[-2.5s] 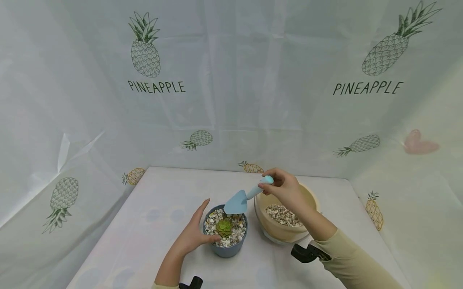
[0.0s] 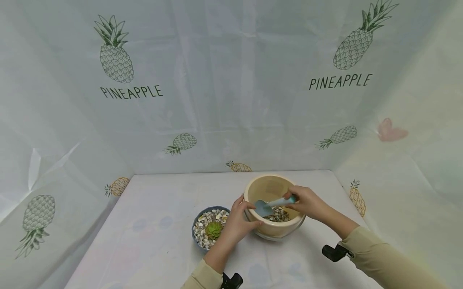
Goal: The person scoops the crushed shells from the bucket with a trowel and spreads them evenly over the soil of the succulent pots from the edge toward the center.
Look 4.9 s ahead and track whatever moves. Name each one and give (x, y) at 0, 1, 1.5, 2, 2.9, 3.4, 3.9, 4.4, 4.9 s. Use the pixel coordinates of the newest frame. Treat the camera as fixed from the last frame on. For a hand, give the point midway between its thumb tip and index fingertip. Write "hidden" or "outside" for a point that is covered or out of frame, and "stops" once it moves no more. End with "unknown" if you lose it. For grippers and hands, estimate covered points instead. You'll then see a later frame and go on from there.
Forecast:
light blue plastic trowel: (271, 205) (278, 213) (279, 209) (284, 206) (282, 198) (270, 201) (262, 202) (255, 202) (249, 203)
right hand: (289, 208) (294, 205) (300, 198) (308, 194) (312, 186) (299, 187) (290, 187) (283, 189) (276, 189)

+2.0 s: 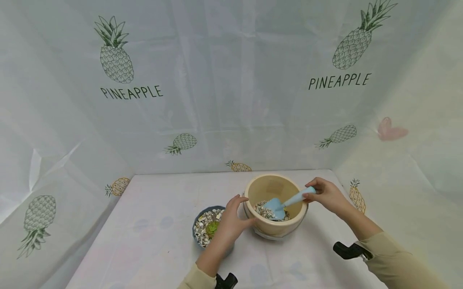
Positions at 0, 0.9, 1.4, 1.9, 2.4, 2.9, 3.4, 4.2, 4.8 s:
light blue plastic trowel: (284, 206) (282, 197) (270, 200) (262, 201) (255, 202) (249, 202) (246, 205) (236, 211) (229, 213)
left hand: (255, 211) (217, 211) (202, 225) (203, 228) (203, 231) (205, 236) (209, 239) (212, 232) (212, 233)
right hand: (308, 193) (311, 186) (299, 186) (290, 187) (283, 188) (276, 189) (272, 190) (261, 196) (249, 199)

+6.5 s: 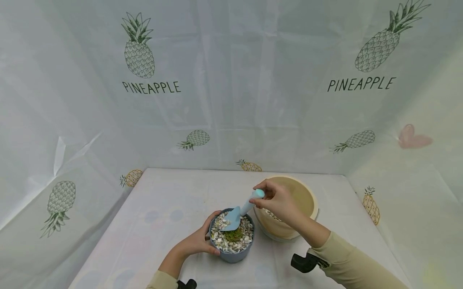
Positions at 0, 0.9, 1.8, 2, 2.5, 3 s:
light blue plastic trowel: (239, 213) (243, 211) (245, 213) (245, 213) (266, 195) (291, 197)
right hand: (254, 198) (257, 197) (262, 199) (262, 200) (293, 185) (317, 190)

